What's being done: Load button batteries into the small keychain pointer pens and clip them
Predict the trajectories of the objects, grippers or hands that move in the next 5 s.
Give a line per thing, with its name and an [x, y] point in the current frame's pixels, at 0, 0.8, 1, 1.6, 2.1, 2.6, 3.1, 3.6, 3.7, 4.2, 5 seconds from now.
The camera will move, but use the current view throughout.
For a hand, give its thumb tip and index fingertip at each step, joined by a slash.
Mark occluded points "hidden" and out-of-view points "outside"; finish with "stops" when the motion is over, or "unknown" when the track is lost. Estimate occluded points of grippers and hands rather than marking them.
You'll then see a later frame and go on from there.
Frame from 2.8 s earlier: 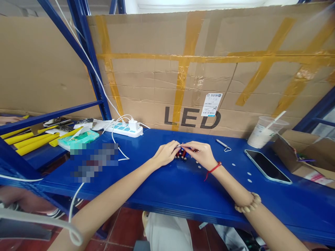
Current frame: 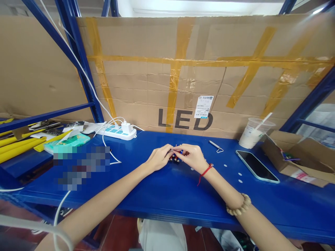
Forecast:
silver pointer pen: hidden [174, 148] [168, 146] [167, 147] [170, 154] [172, 158] stops
left hand: [173, 151]/[175, 152] [176, 149]/[176, 151] [172, 145]/[172, 147] [171, 145]/[172, 147] [173, 152]/[173, 156] [176, 157]/[169, 162] [173, 161]/[169, 163] [174, 160]/[168, 164] [174, 159]/[168, 164] [176, 158]/[174, 157] [175, 158]/[169, 163]
right hand: [175, 151]/[171, 150] [189, 139]/[186, 139] [188, 148]/[187, 147] [189, 156]/[188, 156] [186, 159]/[184, 155] [182, 156]/[182, 158] [181, 157]/[182, 159] [179, 158]/[180, 158] stops

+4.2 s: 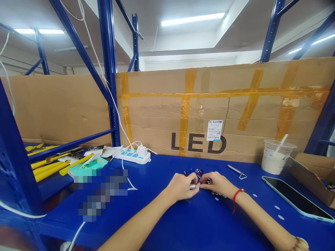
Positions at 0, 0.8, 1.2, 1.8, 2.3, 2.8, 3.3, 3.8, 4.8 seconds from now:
silver pointer pen: [193, 187] [192, 186] [178, 170] [178, 175] [183, 180] [186, 180] [185, 176] [181, 174] [178, 172]
left hand: [197, 184]/[195, 183] [197, 184]/[190, 190] [181, 169]/[176, 175] [181, 172]/[175, 180] [189, 177]/[182, 185] [190, 178]/[185, 186] [190, 173]/[184, 181] [181, 172]/[180, 177] [183, 167]/[180, 181]
right hand: [199, 184]/[200, 185] [198, 185]/[199, 185] [198, 186]/[200, 185] [199, 186]/[202, 186] [199, 183]/[199, 185] [198, 176]/[201, 178] [198, 176]/[198, 179] [198, 177]/[197, 178] [196, 180]/[197, 180]

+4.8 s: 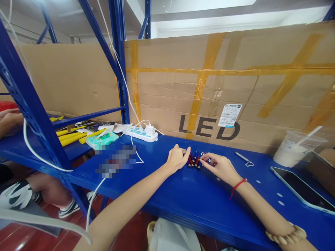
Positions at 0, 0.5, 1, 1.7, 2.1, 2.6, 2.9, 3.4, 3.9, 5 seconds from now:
silver pointer pen: [184, 151] [186, 153] [187, 155] [189, 158] [192, 160] [191, 163] [192, 166] [193, 164] [199, 158] hidden
left hand: [190, 148]/[184, 160] [191, 150]/[185, 162] [188, 152]/[187, 157] [188, 157]/[190, 163] [191, 160]/[193, 164] [191, 162]/[190, 165] [192, 165]/[190, 165] [192, 164]/[190, 164] [198, 162]/[199, 159] [197, 158]/[203, 158]
right hand: [201, 160]/[201, 161] [202, 161]/[201, 160] [201, 161]/[200, 161] [201, 156]/[199, 158] [200, 158]/[198, 160] [196, 161]/[197, 164] [196, 165]/[198, 168] [196, 165]/[198, 171] [203, 156]/[204, 161] [199, 159]/[202, 165]

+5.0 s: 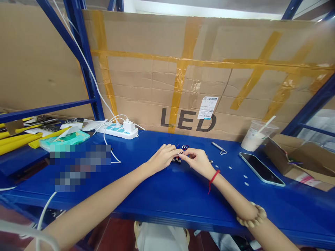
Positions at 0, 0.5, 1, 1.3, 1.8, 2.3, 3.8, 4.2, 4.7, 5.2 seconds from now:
silver pointer pen: hidden [176, 149] [176, 151] [176, 153] [177, 155] [177, 159] [173, 146] [163, 141] [164, 144] [168, 149]
left hand: [176, 153]/[182, 152] [176, 149]/[178, 150] [180, 152]/[182, 155] [181, 153]/[182, 157] [180, 157]/[184, 161] [180, 160]/[185, 161] [176, 147]/[179, 147] [167, 138]/[168, 142] [167, 141]/[168, 145] [177, 144]/[173, 148]
right hand: [178, 154]/[181, 160] [182, 151]/[182, 148] [184, 153]/[180, 153] [187, 153]/[180, 153] [192, 153]/[181, 152] [186, 158]/[183, 160] [196, 139]/[192, 145] [195, 153]/[195, 150] [192, 154]/[190, 154] [182, 149]/[180, 148]

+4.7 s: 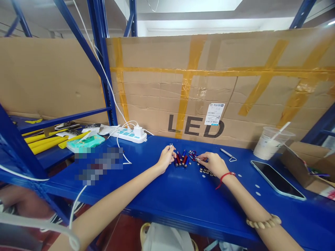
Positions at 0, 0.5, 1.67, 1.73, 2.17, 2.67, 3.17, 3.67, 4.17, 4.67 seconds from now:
silver pointer pen: [171, 149] [175, 153] [176, 150] [176, 150] [177, 150] [177, 150] [177, 150] [177, 151] [178, 152] [184, 153]
silver end cap with clip: [195, 158] [189, 156] [186, 157] [186, 157] [185, 159] [191, 152] [189, 156] [186, 158] [189, 156] [192, 149]
left hand: [174, 145]/[175, 149] [184, 148]/[179, 152] [185, 152]/[179, 152] stops
right hand: [199, 159]/[197, 159] [188, 154]/[187, 152] [186, 158]/[182, 157] [185, 160]/[182, 158] [186, 161]/[182, 161] [189, 156]/[189, 153] [188, 158]/[187, 154] [187, 161]/[184, 158] [189, 157]/[187, 161] [194, 152]/[189, 150]

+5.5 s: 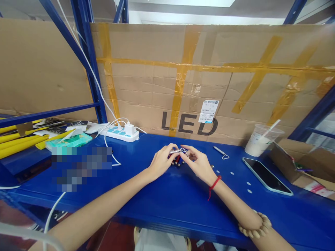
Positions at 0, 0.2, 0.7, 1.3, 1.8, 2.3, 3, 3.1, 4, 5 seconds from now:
silver pointer pen: [174, 151] [177, 158] [208, 144] [217, 149] stops
silver end cap with clip: [183, 151] hidden hidden hidden [225, 158] stops
blue pointer pen: hidden hidden [171, 152] [171, 152] [170, 153] [169, 154] [170, 154] [171, 153] [179, 164] [180, 168]
left hand: [178, 153]/[180, 151] [183, 160]/[183, 157] [172, 151]/[173, 147] [171, 153]/[173, 149] [174, 158]/[172, 154] [172, 155]/[172, 153] [176, 153]/[174, 156] [176, 153]/[174, 155] [182, 165]/[175, 169] [185, 169]/[186, 168]
right hand: [181, 153]/[180, 147] [181, 154]/[177, 154] [211, 146]/[209, 145] [218, 150]/[218, 150] [189, 152]/[188, 148] [178, 166]/[178, 151] [177, 160]/[175, 148] [179, 156]/[177, 149] [192, 144]/[202, 164] [190, 148]/[187, 152]

